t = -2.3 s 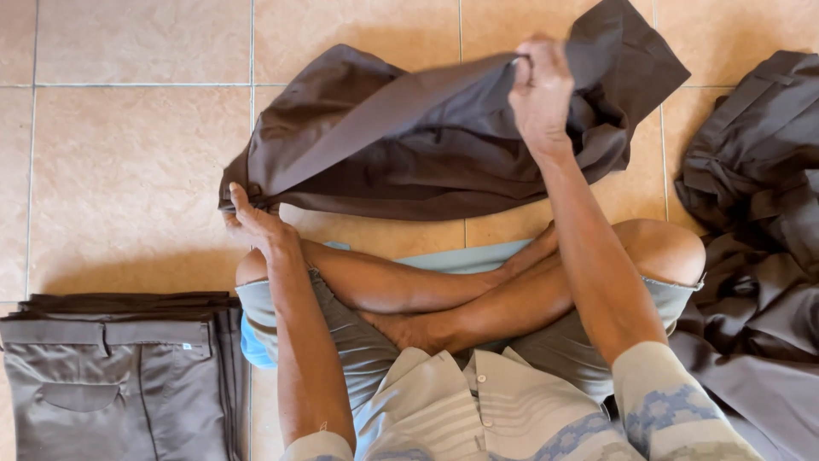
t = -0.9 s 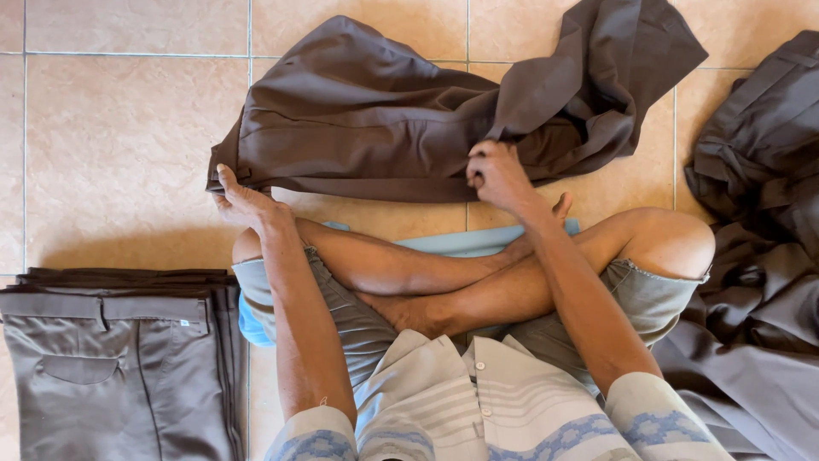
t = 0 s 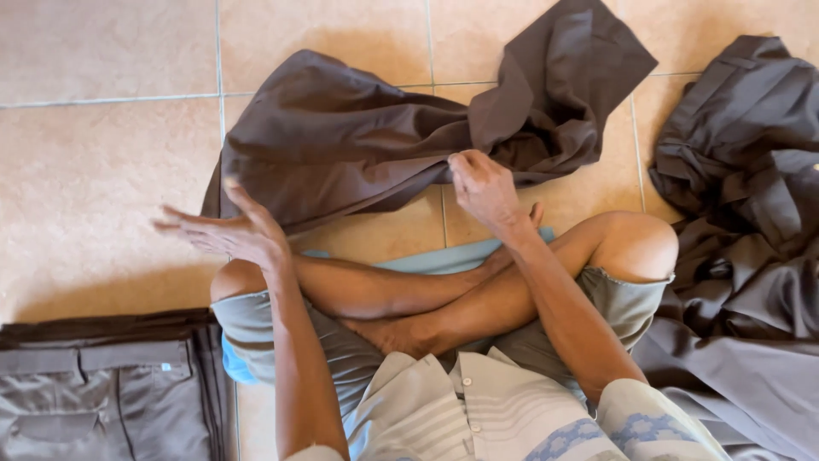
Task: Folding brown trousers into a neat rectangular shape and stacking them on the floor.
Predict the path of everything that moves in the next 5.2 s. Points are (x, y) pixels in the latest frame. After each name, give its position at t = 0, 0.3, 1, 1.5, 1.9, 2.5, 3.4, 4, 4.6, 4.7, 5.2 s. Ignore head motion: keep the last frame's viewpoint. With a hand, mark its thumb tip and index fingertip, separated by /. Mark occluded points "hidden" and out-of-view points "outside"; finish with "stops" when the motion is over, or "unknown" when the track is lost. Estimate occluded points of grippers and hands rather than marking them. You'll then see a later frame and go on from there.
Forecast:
brown trousers: (416, 138) (419, 135) (367, 196) (394, 104) (400, 136) (350, 147) (294, 145) (315, 155) stops
left hand: (237, 181)/(183, 202) (427, 184)/(423, 150) (238, 169)/(239, 148) (300, 178)/(306, 164) (352, 210)/(353, 181) (304, 219)/(299, 198) (298, 213)/(281, 177) (332, 200)/(327, 175) (315, 178)/(270, 158) (320, 180)/(293, 161) (329, 194)/(310, 178)
right hand: (456, 166)/(455, 170) (445, 165)/(440, 170) (471, 194)/(472, 184) (542, 146)/(538, 130) (509, 185)/(502, 175) (507, 185)/(498, 168) (498, 150)/(510, 147) (531, 153)/(547, 145) (547, 158)/(559, 161) (546, 161)/(558, 159) (552, 173)/(560, 170)

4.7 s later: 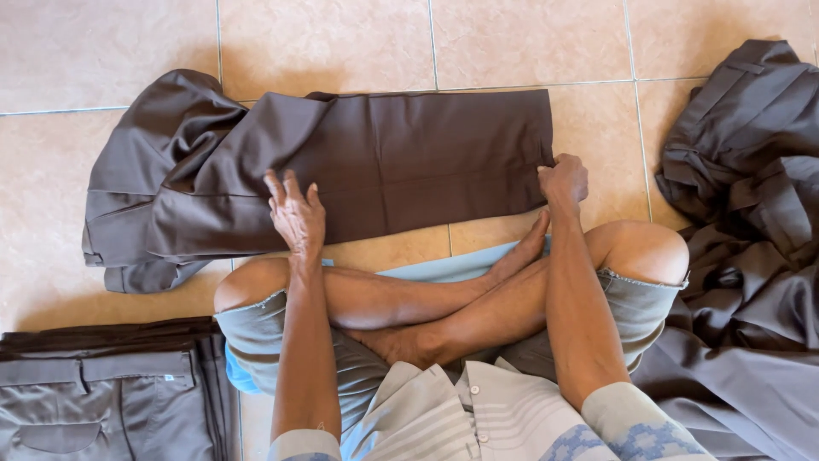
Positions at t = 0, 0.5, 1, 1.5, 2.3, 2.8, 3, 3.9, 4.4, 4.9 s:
brown trousers: (314, 166) (315, 167) (318, 162) (289, 164) (326, 166) (319, 167) (314, 165) (334, 165) (322, 166) (327, 168)
left hand: (314, 189)/(287, 171) (323, 203)/(305, 187) (331, 207)/(307, 185) (332, 206)/(306, 180) (340, 204)/(315, 178) (344, 193)/(342, 186) (354, 192)/(356, 192) (385, 198)/(380, 196) (366, 192)/(363, 191) (350, 197)/(335, 201)
right hand: (542, 169)/(555, 167) (548, 182)/(557, 179) (555, 171)/(565, 172) (513, 149)/(519, 158) (529, 168)/(554, 155) (540, 169)/(546, 162) (499, 164)/(497, 154) (524, 161)/(547, 158) (525, 147)/(537, 158) (513, 158)/(519, 159)

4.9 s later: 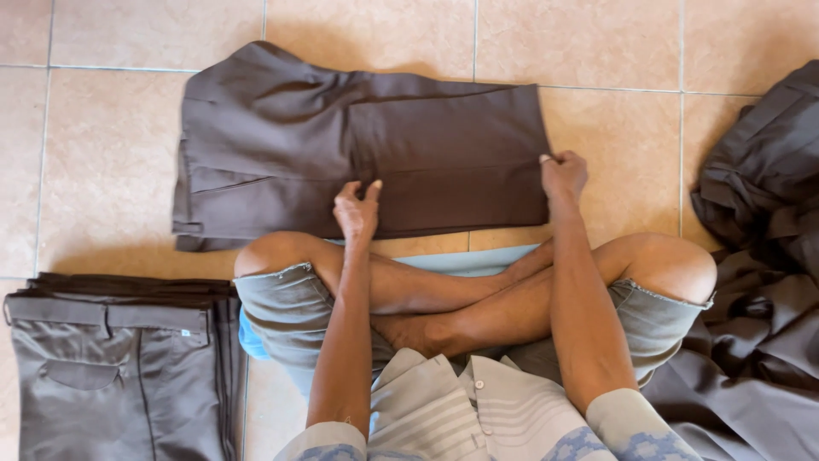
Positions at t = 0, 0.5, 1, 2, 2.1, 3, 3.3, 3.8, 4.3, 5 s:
brown trousers: (356, 154) (362, 148) (376, 153) (377, 152) (374, 152) (328, 143) (365, 142) (389, 137) (379, 140) (366, 143)
left hand: (375, 185)/(360, 187) (404, 183)/(393, 185) (527, 111)/(534, 120) (416, 189)/(407, 172) (415, 190)/(416, 176) (394, 186)/(395, 188) (439, 219)/(435, 222) (408, 172)/(392, 175) (440, 138)/(427, 130) (316, 168)/(303, 170)
right hand: (542, 161)/(548, 163) (504, 173)/(513, 173) (478, 194)/(485, 198) (564, 173)/(585, 169) (557, 175)/(574, 168) (434, 151)/(453, 145) (483, 166)/(492, 163) (502, 168)/(510, 166) (524, 145)/(503, 163) (458, 159)/(464, 166)

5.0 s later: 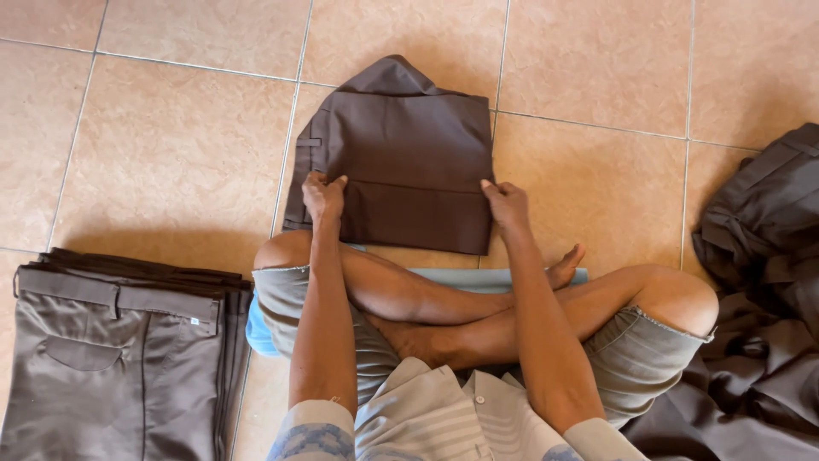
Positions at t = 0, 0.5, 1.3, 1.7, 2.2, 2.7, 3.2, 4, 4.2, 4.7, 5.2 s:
brown trousers: (397, 160) (431, 169) (423, 171) (438, 167) (440, 168) (425, 137) (446, 124) (445, 143) (439, 142) (448, 150) (452, 145)
left hand: (345, 179)/(332, 180) (359, 183)/(349, 182) (345, 185)/(324, 191) (370, 186)/(335, 190) (368, 180)/(340, 183) (363, 133)/(361, 118) (479, 199)/(486, 178) (458, 226)/(434, 189) (479, 238)/(463, 195) (475, 241)/(461, 199) (477, 240)/(465, 191)
right hand: (485, 184)/(489, 191) (500, 208)/(512, 212) (494, 195)/(510, 199) (508, 190)/(528, 195) (503, 190)/(527, 197) (506, 187)/(519, 198) (551, 187)/(512, 202) (520, 190)/(542, 164) (520, 176)/(534, 155) (542, 169)/(539, 174) (519, 190)/(521, 197)

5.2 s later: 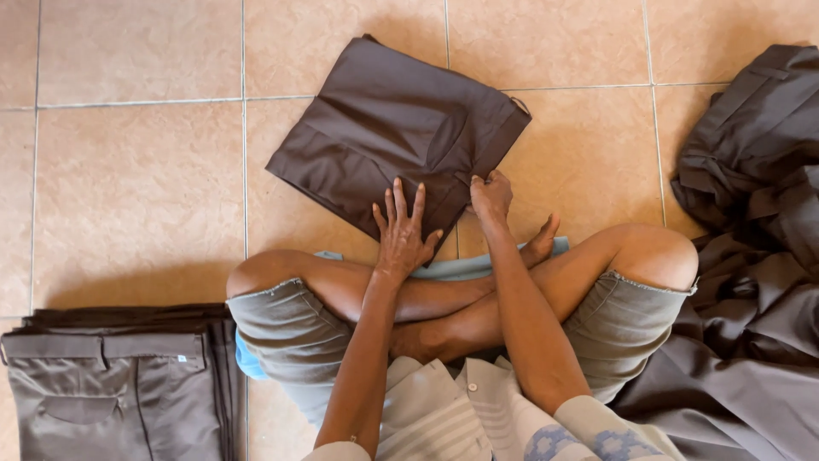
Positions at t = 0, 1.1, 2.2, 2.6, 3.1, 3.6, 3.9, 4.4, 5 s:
brown trousers: (397, 141) (422, 123) (430, 120) (426, 128) (422, 130) (415, 131) (415, 130) (425, 130) (381, 124)
left hand: (438, 233)/(417, 186) (329, 174)/(315, 168) (389, 211)/(385, 213) (341, 164)/(342, 173) (324, 147)/(325, 149) (303, 146)/(307, 151) (310, 145)/(307, 150) (395, 210)/(359, 199) (351, 172)/(320, 155)
right hand: (474, 175)/(479, 181) (483, 185)/(488, 195) (455, 184)/(461, 169) (427, 242)/(454, 242) (423, 262)/(426, 256) (428, 266)/(431, 264) (427, 267)/(430, 267) (428, 264)/(429, 259) (479, 164)/(499, 161)

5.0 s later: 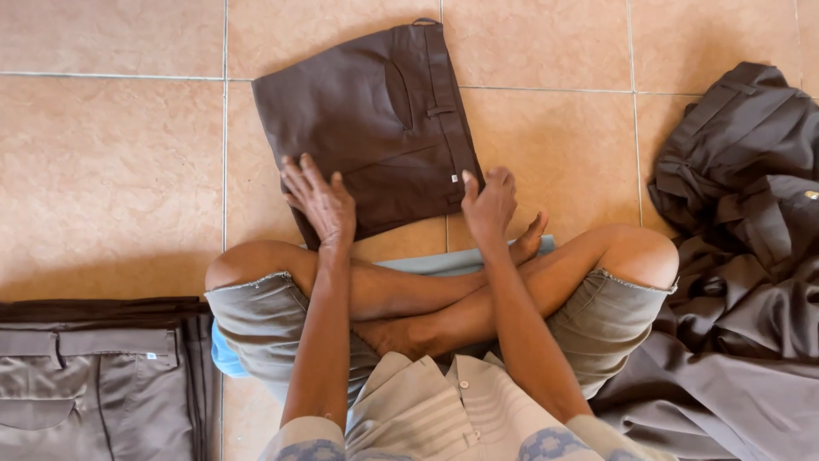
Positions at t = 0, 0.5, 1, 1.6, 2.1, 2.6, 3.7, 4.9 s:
brown trousers: (369, 131) (383, 142) (383, 146) (383, 146) (376, 147) (377, 139) stops
left hand: (335, 177)/(304, 158) (355, 183)/(333, 157) (357, 183)/(333, 157) (358, 185)/(333, 159) (377, 191)/(327, 160) (385, 202)/(330, 167) (391, 204)/(341, 161) (317, 167)/(275, 167)
right hand: (463, 176)/(483, 174) (455, 185)/(476, 167) (405, 158)/(408, 131) (466, 170)/(480, 167) (436, 173)/(453, 152) (438, 168)/(456, 146) (457, 168)/(478, 176) (454, 160)/(479, 170)

